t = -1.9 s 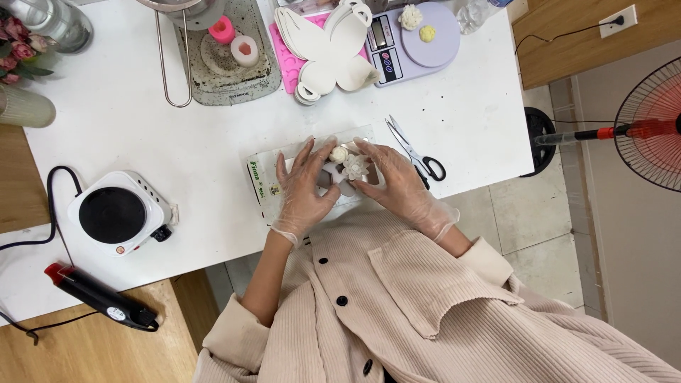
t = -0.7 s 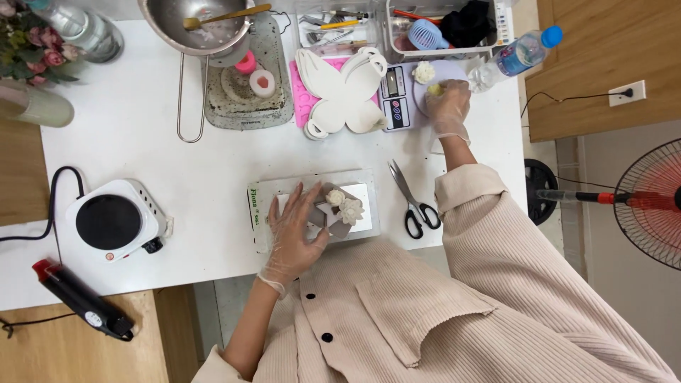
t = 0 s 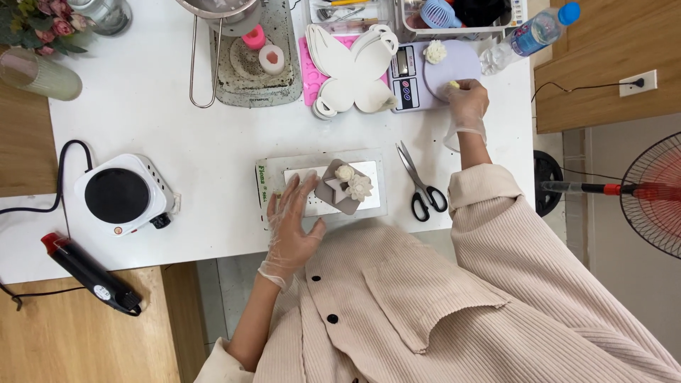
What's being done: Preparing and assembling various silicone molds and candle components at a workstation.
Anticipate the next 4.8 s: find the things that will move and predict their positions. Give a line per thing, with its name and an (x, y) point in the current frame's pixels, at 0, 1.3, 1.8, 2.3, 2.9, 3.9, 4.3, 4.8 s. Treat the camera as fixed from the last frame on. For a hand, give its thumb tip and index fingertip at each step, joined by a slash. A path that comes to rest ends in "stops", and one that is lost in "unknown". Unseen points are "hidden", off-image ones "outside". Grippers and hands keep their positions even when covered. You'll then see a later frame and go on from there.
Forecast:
yellow wax flower: (452, 86) (324, 213) (328, 207) stops
left hand: (322, 225)/(313, 176) (323, 223)/(321, 196) (329, 215)/(326, 192) (330, 213)/(327, 188) (331, 212)/(326, 189) (327, 214)/(321, 187) (327, 213)/(316, 182) (328, 214)/(315, 182)
right hand: (447, 87)/(456, 88) (341, 212)/(336, 203) (341, 209)/(340, 209) (344, 208)/(342, 206) stops

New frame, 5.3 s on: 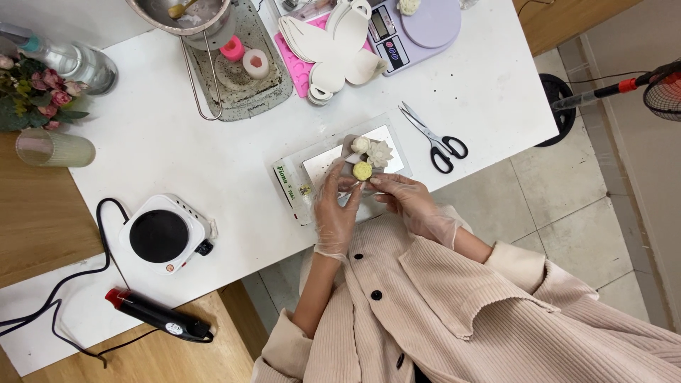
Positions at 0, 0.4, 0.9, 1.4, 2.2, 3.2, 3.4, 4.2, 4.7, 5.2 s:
translucent white spiky wax flower: (379, 153) (379, 153) (379, 153) (379, 153) (379, 153) (378, 166) (385, 166) (391, 168) (387, 172) (385, 174)
left hand: (360, 186)/(339, 157) (361, 188)/(344, 157) (364, 192)/(352, 160) (366, 194)/(353, 163) (364, 192)/(350, 165) (366, 189)/(350, 172) (370, 189)/(351, 177) (364, 184)/(343, 172) stops
right hand: (378, 181)/(374, 180) (377, 180)/(373, 181) (379, 185)/(374, 186) (381, 187)/(377, 187) (393, 166)/(400, 143) (381, 169)/(383, 150) (384, 171)/(386, 152) (388, 173)/(392, 153) (387, 174)/(393, 156) (388, 174)/(389, 158)

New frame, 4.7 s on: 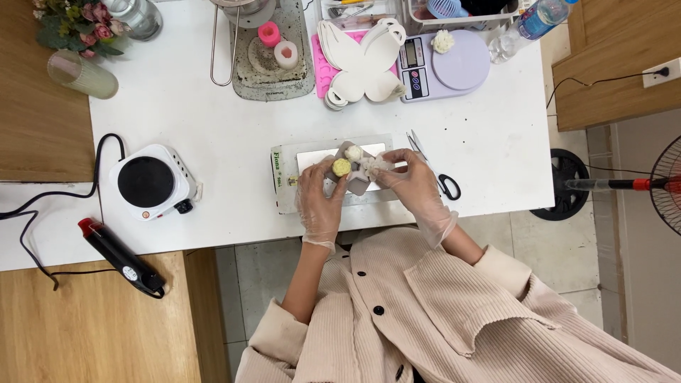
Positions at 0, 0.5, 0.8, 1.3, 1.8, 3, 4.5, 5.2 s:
left hand: (347, 178)/(331, 159) (348, 178)/(331, 159) (348, 178)/(325, 155) (349, 187)/(327, 155) (349, 187)/(327, 154) (347, 187)/(325, 154) (353, 191)/(330, 155) (356, 189)/(331, 154)
right hand: (374, 174)/(386, 160) (375, 175)/(381, 161) (377, 173)/(380, 164) (371, 176)/(371, 163) (374, 174)/(375, 163) (378, 167)/(379, 158) (380, 166)/(378, 158) (381, 182)/(382, 167)

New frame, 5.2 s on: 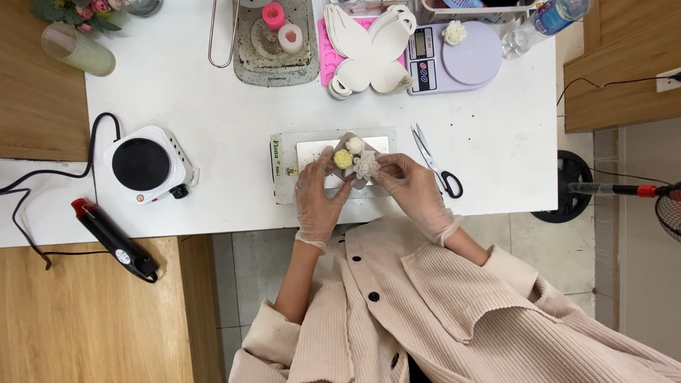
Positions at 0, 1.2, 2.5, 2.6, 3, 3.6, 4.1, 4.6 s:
yellow wax flower: (343, 159) (344, 159) (358, 157) (360, 155) (376, 147) (451, 141) (496, 114) (507, 42)
translucent white spiky wax flower: (365, 165) (366, 166) (413, 150) (452, 123) (485, 73) (495, 51) stops
left hand: (353, 183)/(329, 146) (354, 185)/(331, 150) (362, 178)/(339, 144) (364, 173)/(341, 144) (371, 164)/(353, 144) (432, 164)/(412, 146) (479, 148)/(478, 108) (486, 163)/(474, 120)
right hand: (378, 177)/(380, 162) (378, 174)/(379, 163) (428, 150)/(422, 150) (461, 126)/(454, 128) (494, 72)/(492, 76) (486, 79)/(480, 67) (469, 142)/(461, 122) (493, 60)/(494, 36)

